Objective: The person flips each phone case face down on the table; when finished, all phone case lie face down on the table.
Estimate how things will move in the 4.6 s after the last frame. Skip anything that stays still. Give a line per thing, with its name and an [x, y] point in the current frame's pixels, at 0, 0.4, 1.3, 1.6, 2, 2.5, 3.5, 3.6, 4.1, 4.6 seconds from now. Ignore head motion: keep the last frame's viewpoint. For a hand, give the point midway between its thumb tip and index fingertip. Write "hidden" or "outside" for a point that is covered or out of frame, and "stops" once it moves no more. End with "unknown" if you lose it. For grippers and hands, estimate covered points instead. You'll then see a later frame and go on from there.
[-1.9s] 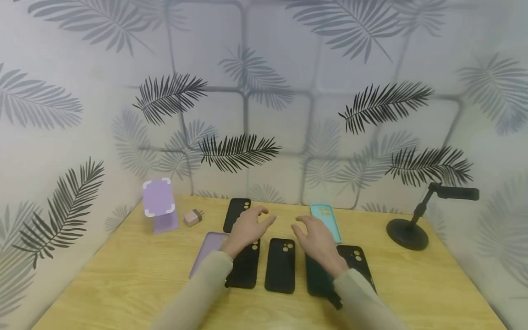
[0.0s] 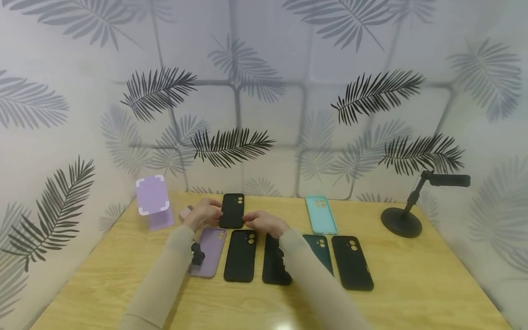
left hand: [227, 207] [229, 203] [238, 199] [241, 202] [237, 209] [229, 210] [242, 199] [248, 199] [267, 200] [284, 204]
right hand: [247, 217] [247, 216] [242, 207] [241, 204] [247, 203] [246, 212] [259, 205] [262, 204] [285, 208] [310, 211]

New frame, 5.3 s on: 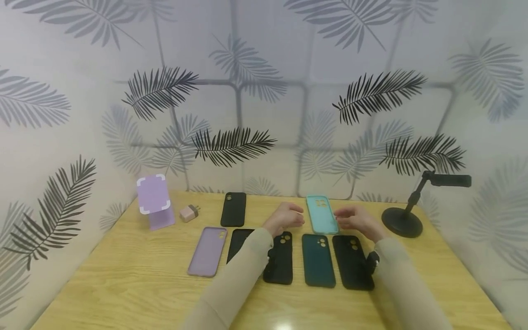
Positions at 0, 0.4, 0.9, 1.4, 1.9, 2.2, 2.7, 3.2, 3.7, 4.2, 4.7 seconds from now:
left hand: [301, 211] [306, 216] [313, 212] [317, 208] [321, 215] [318, 217] [316, 217] [312, 216] [310, 214] [302, 205] [280, 207]
right hand: [331, 213] [330, 218] [329, 215] [323, 210] [323, 209] [329, 210] [332, 214] [332, 217] [333, 217] [328, 208] [300, 216]

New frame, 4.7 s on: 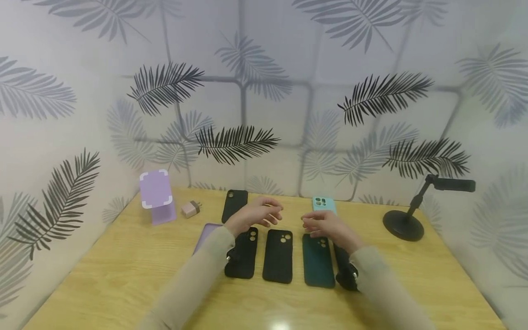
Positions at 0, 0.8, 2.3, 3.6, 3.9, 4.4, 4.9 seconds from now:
left hand: [282, 206] [235, 217] [206, 228] [216, 235] [213, 236] [211, 235] [214, 232]
right hand: [302, 216] [258, 235] [221, 246] [221, 231] [223, 234] [222, 246] [231, 238]

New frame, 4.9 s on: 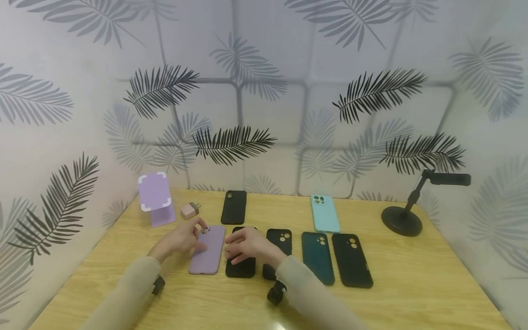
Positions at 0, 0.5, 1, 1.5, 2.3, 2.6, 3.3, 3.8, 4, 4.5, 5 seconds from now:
left hand: [213, 232] [231, 234] [236, 234] [238, 226] [241, 221] [245, 224] [245, 231] [238, 232] [237, 233] [237, 231] [252, 228]
right hand: [230, 239] [254, 236] [257, 239] [254, 239] [243, 233] [243, 233] [255, 231] [259, 233] [259, 235] [262, 236] [283, 235]

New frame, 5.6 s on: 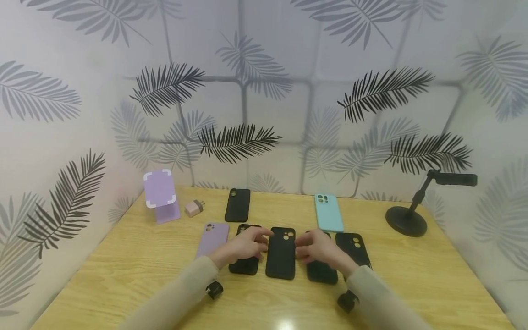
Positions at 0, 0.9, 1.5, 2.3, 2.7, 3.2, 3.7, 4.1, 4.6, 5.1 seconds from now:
left hand: [271, 234] [271, 226] [279, 224] [280, 234] [277, 233] [277, 232] [286, 226] [298, 232] [309, 241] [308, 234]
right hand: [295, 240] [289, 239] [283, 231] [290, 236] [294, 237] [295, 238] [310, 231] [324, 232] [330, 242] [329, 241]

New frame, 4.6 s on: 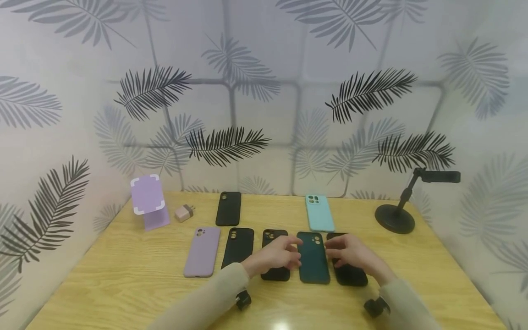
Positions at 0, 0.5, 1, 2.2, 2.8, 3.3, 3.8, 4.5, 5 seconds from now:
left hand: [300, 242] [299, 235] [300, 231] [306, 241] [303, 242] [301, 241] [300, 243] [316, 240] [331, 248]
right hand: [321, 242] [320, 241] [309, 240] [316, 236] [318, 240] [319, 241] [320, 242] [340, 239] [351, 246]

